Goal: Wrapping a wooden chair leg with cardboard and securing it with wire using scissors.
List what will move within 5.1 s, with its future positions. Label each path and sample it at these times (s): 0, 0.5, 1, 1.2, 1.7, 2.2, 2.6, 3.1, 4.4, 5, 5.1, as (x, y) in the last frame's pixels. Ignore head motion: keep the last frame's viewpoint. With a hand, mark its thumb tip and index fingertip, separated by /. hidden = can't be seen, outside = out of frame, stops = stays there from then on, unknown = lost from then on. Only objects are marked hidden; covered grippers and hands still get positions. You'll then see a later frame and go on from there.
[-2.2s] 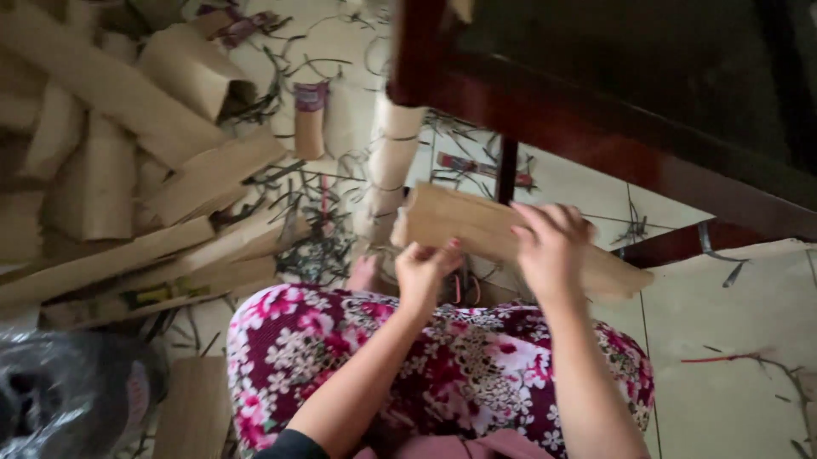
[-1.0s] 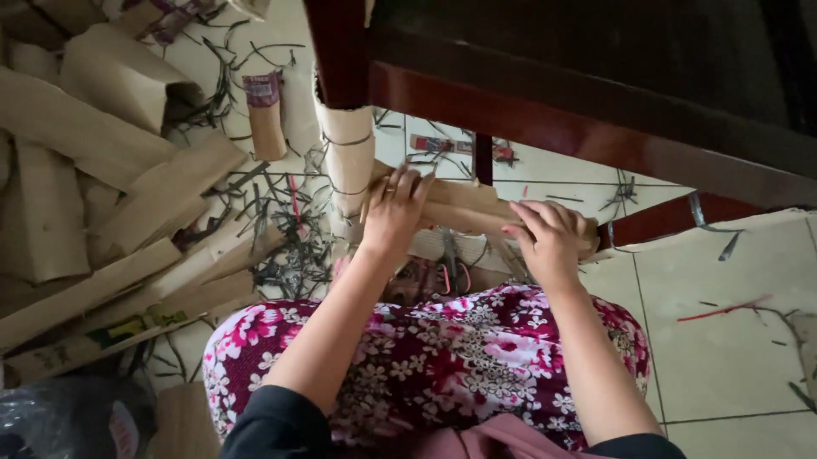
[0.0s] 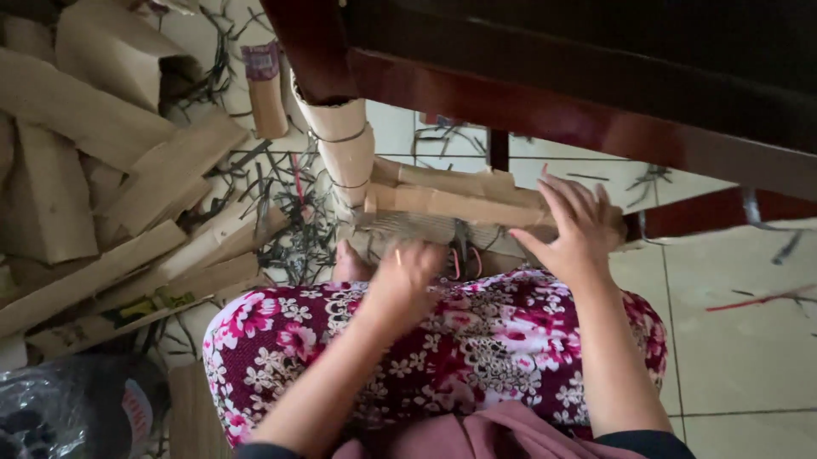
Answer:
dark gray tying strand: hidden hidden hidden hidden hidden (469, 290) (448, 266) (529, 266) (463, 214) (476, 206) (476, 215)
left hand: (438, 280)/(435, 256) (433, 309)/(436, 308) (439, 313)/(436, 288) (440, 283)/(425, 287) (438, 323)/(422, 317) (440, 320)/(425, 300) (424, 252)/(435, 252) (479, 291)/(489, 271) (456, 245)/(443, 227) (483, 249)/(472, 255) (480, 251)/(468, 257)
right hand: (510, 226)/(532, 184) (447, 280)/(446, 265) (448, 278)/(458, 260) (450, 283)/(453, 284) (451, 307)/(454, 306) (473, 282)/(471, 282) (468, 277)/(463, 269) (499, 234)/(498, 233) (458, 210)/(456, 168) (460, 212)/(460, 167) (465, 211)/(467, 174)

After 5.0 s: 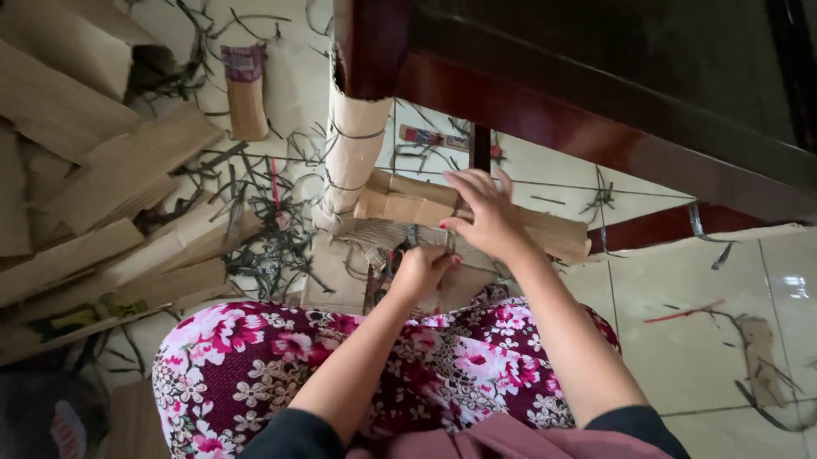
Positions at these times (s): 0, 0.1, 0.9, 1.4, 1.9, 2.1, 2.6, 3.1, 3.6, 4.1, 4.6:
dark gray tying strand: (453, 219) (454, 228) (461, 216) (460, 198) (462, 201) (461, 198) (460, 200) (461, 206) (455, 215) (460, 208) (460, 202)
left hand: (457, 261)/(445, 268) (454, 263)/(442, 269) (442, 247)/(452, 244) (446, 215)/(458, 200) (455, 221)/(441, 162) (451, 223)/(449, 166) (455, 229)/(440, 171) (458, 240)/(458, 212) (443, 239)/(449, 232) (444, 268)/(446, 266) (436, 246)/(444, 234)
right hand: (439, 224)/(442, 180) (444, 223)/(449, 188) (461, 221)/(448, 214) (457, 214)/(454, 216) (460, 232)/(457, 237) (464, 225)/(467, 229) (460, 216)/(456, 216) (467, 226)/(460, 231) (474, 228)/(463, 224) (473, 179)/(471, 173) (463, 170)/(463, 163)

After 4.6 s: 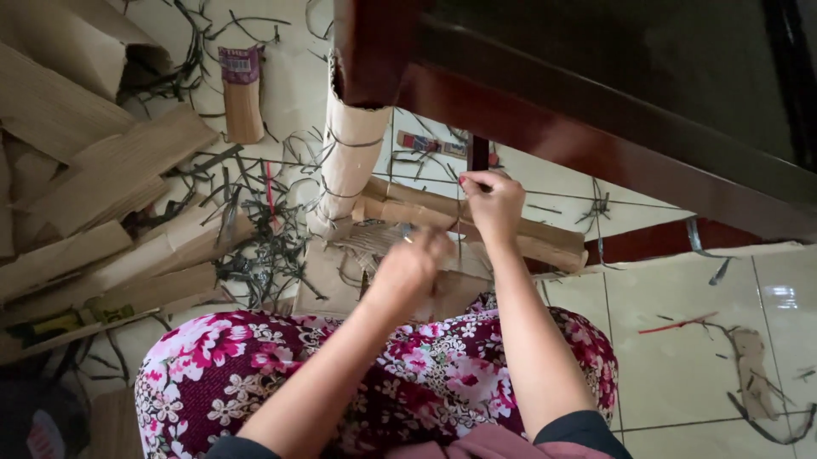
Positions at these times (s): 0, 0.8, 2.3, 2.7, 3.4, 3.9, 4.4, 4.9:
dark gray tying strand: (458, 217) (468, 210) (454, 198) (453, 211) stops
scissors with black and red handles: (403, 247) (403, 247) (403, 247) (403, 247) (403, 247) (403, 247) (403, 247) (420, 275)
left hand: (433, 263)/(441, 249) (456, 216)/(454, 207) (447, 219)/(449, 181) (442, 212)/(440, 186) (438, 231)/(433, 225) (427, 259)/(430, 232) (425, 272)/(419, 275) (414, 265)/(411, 272)
right hand: (462, 184)/(462, 177) (484, 226)/(481, 220) (458, 216)/(450, 220) (464, 225)/(455, 215) (485, 208)/(484, 208) (479, 206)/(478, 208) (422, 295)/(417, 290) (409, 288)/(424, 289)

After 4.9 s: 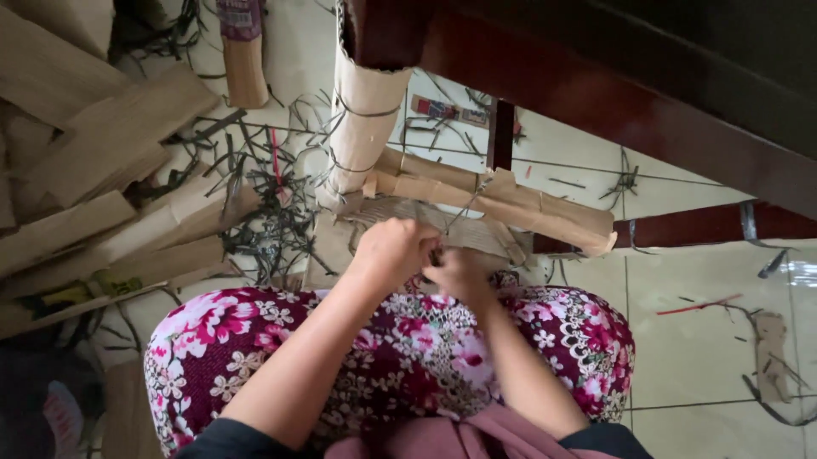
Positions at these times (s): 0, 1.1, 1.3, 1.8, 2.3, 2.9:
dark gray tying strand: (474, 196) (456, 200) (458, 200) (468, 205) (468, 203) (475, 206)
scissors with black and red handles: (435, 256) (485, 265) (480, 263) (479, 268) (476, 277) (493, 268)
left hand: (430, 245)/(426, 253) (417, 210)/(428, 205) (418, 211)/(429, 208) (433, 228)/(429, 207) (464, 216)/(464, 165) (476, 221)/(475, 180)
right hand: (421, 269)/(436, 271) (546, 312)/(469, 314) (532, 298)/(461, 307) (498, 290)/(471, 312) (463, 310)/(472, 310) (533, 300)/(483, 329)

